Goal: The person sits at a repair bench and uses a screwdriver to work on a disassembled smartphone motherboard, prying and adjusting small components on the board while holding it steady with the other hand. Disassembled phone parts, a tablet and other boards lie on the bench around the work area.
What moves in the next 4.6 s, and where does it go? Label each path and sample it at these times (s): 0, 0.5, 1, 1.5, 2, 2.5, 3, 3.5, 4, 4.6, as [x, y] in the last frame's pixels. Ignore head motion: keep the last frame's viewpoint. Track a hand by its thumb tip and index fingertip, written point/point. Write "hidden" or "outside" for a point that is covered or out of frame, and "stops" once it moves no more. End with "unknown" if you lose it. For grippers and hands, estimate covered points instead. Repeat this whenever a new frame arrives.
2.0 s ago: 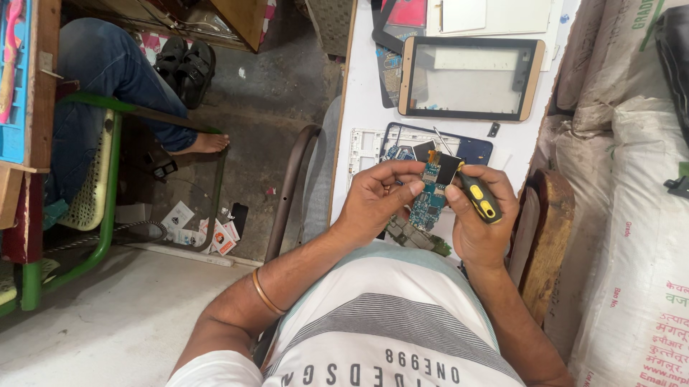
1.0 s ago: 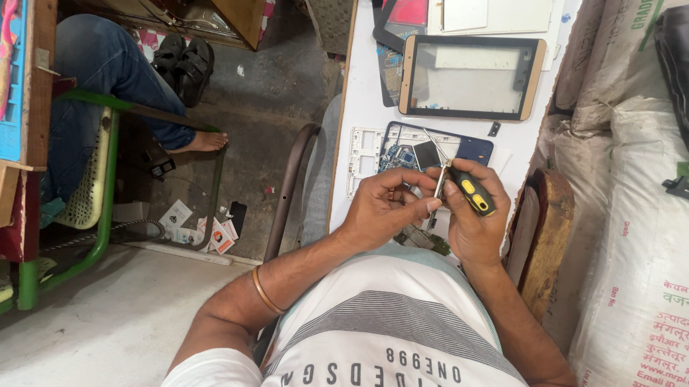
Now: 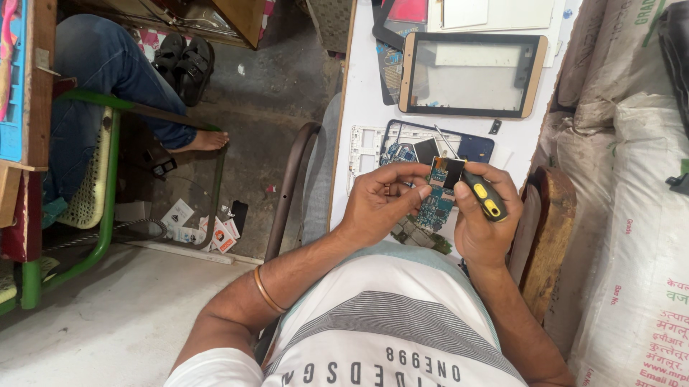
blue phone motherboard with small black display: [439, 195] [438, 195] [435, 198] [415, 220] [399, 255] [400, 266] [399, 272] stops
black and yellow screwdriver: [474, 184] [473, 180] [468, 181] [448, 209] [428, 249] [428, 260] [423, 263] [424, 261] [422, 259] [420, 269]
left hand: [424, 193]/[429, 171] [426, 196]/[430, 172] [423, 200]/[428, 177] [402, 218]/[407, 195] [385, 255]/[390, 232] [388, 270]/[394, 249] [389, 276]/[394, 261] [388, 281]/[396, 263] [390, 280]/[396, 263] [384, 275]/[388, 257]
right hand: [461, 188]/[471, 169] [460, 183]/[470, 166] [456, 187]/[465, 169] [435, 221]/[446, 194] [410, 262]/[425, 236] [410, 270]/[424, 247] [408, 275]/[421, 252] [411, 275]/[422, 252] [410, 273]/[420, 248] [402, 277]/[416, 255]

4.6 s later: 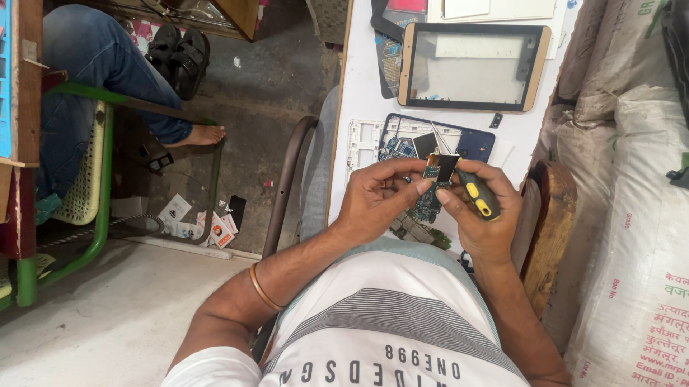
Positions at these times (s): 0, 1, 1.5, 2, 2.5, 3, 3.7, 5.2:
blue phone motherboard with small black display: [434, 188] [411, 199] [413, 214] [413, 214] [412, 213] [385, 202] [339, 226] [310, 221]
black and yellow screwdriver: [466, 182] [446, 202] [443, 210] [445, 212] [444, 210] [453, 245] [371, 292] [352, 308]
left hand: [421, 189]/[426, 167] [394, 188]/[399, 177] [398, 207]/[402, 193] [400, 203]/[402, 195] [400, 203]/[400, 194] [367, 194]/[366, 189] [325, 220]/[325, 209] [293, 214]/[295, 205]
right hand: [443, 195]/[461, 165] [429, 215]/[444, 188] [420, 221]/[437, 198] [425, 218]/[439, 202] [427, 215]/[441, 200] [469, 267]/[455, 229] [362, 286]/[368, 273] [343, 303]/[348, 291]

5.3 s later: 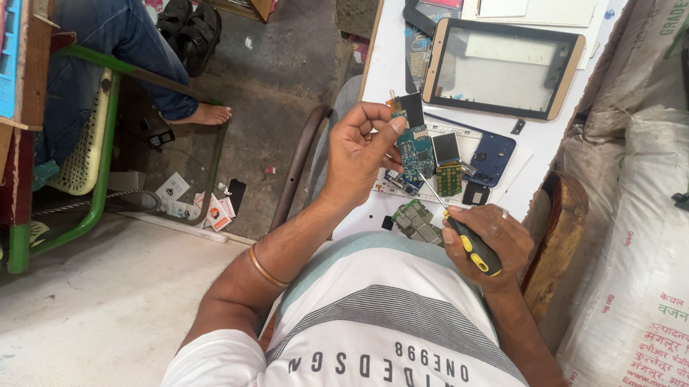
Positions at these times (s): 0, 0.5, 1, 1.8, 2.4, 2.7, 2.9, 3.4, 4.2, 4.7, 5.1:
blue phone motherboard with small black display: [413, 135] [413, 138] [416, 150] [409, 154] [412, 173] [415, 172] [416, 174] [412, 167] [406, 159] [407, 160] [431, 172]
black and yellow screwdriver: [459, 227] [456, 223] [494, 209] [476, 225] [469, 230] [472, 227] [478, 224] [475, 225] [469, 229] [498, 217] [493, 205]
left hand: [398, 125]/[395, 119] [398, 127]/[395, 121] [402, 137]/[401, 128] [396, 141]/[395, 135] [405, 167]/[403, 157] [408, 169]/[405, 157] [409, 170]/[408, 158] [405, 161]/[403, 150] [393, 147]/[392, 139] [392, 146]/[392, 139] [418, 159]/[416, 151]
right hand: [445, 223]/[456, 210] [440, 221]/[454, 206] [499, 212]/[490, 198] [470, 223]/[474, 206] [464, 228]/[465, 211] [468, 224]/[469, 208] [475, 225]/[472, 211] [470, 222]/[472, 207] [462, 226]/[466, 209] [483, 219]/[495, 204] [463, 209]/[483, 194]

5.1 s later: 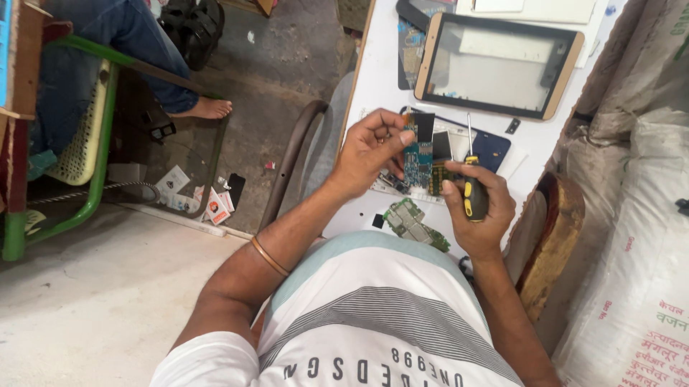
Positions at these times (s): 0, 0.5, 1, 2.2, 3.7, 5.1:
blue phone motherboard with small black display: [419, 149] [424, 159] [427, 164] [419, 137] [413, 120] [408, 114]
black and yellow screwdriver: [473, 180] [460, 191] [460, 198] [467, 187] [445, 192] [436, 180]
left hand: [407, 136]/[406, 130] [418, 144]/[417, 139] [425, 147]/[423, 143] [408, 131]/[406, 118] [396, 120]/[388, 119] [392, 114]/[385, 110]
right hand: [446, 184]/[464, 169] [434, 192]/[449, 181] [432, 201]/[449, 189] [446, 186]/[463, 169] [440, 187]/[445, 166] [430, 178]/[434, 159]

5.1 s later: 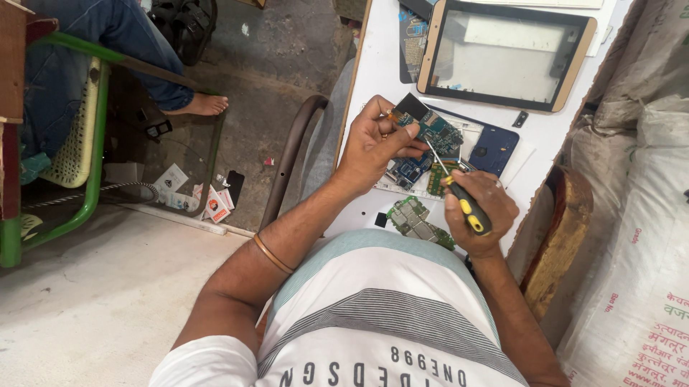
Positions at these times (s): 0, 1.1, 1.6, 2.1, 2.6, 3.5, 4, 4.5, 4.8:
blue phone motherboard with small black display: [428, 125] [427, 121] [421, 117] [418, 119] [419, 119] [417, 113] [414, 113] [420, 116] [422, 118]
left hand: [412, 126]/[404, 121] [409, 122]/[398, 116] [405, 117]/[394, 112] [404, 112]/[400, 103] [404, 112]/[400, 101] [398, 110]/[396, 98] [395, 110]/[392, 101] [404, 115]/[400, 103] [405, 116]/[402, 104]
right hand: [451, 191]/[456, 172] [454, 190]/[462, 173] [463, 189]/[471, 173] [457, 195]/[461, 181] [448, 193]/[457, 178] [449, 184]/[461, 166] [449, 186]/[460, 168] [449, 189]/[455, 172] [450, 191]/[454, 174]

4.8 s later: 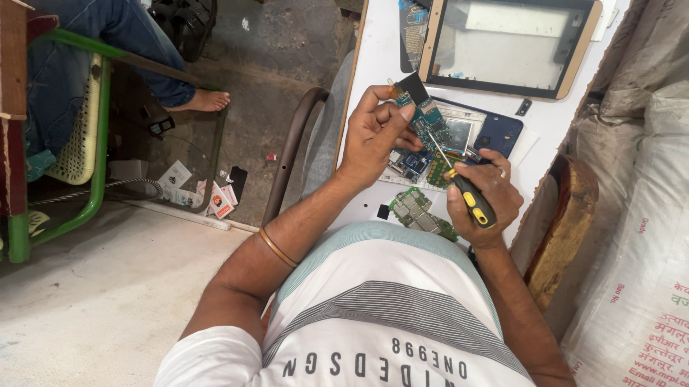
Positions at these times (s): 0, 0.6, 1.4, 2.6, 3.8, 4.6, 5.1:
blue phone motherboard with small black display: [424, 112] [423, 114] [419, 108] [437, 143] [419, 109] [417, 113] [420, 115]
black and yellow screwdriver: [463, 186] [463, 191] [464, 183] [482, 174] [473, 178] [463, 173] [458, 174]
left hand: [407, 110]/[404, 98] [404, 114]/[399, 101] [397, 108]/[394, 102] [424, 152]/[427, 143] [406, 108]/[402, 111] [411, 109]/[407, 108] [413, 112]/[409, 111]
right hand: [454, 184]/[458, 167] [449, 183]/[459, 173] [454, 173]/[462, 165] [465, 164]/[483, 156] [461, 166]/[472, 156] [451, 162]/[459, 153] [446, 164]/[454, 156]

